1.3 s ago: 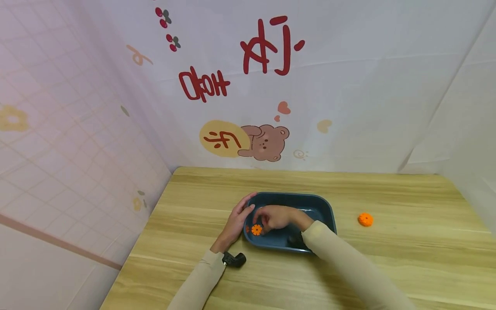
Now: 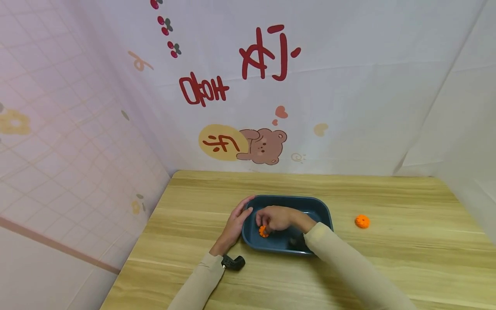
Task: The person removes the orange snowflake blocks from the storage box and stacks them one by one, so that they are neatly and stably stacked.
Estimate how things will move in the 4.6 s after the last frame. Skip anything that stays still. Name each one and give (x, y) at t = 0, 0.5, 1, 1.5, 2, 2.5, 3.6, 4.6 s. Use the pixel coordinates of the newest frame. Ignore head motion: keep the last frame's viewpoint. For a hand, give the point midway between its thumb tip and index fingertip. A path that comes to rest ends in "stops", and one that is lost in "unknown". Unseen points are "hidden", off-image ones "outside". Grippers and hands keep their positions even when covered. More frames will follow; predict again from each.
orange snowflake block: (263, 232) (272, 221) (281, 217) (296, 207) (334, 198) (361, 205) (364, 218) (363, 219)
right hand: (263, 233) (272, 223) (280, 221) (296, 212) (334, 202) (362, 208) (364, 221) (363, 221)

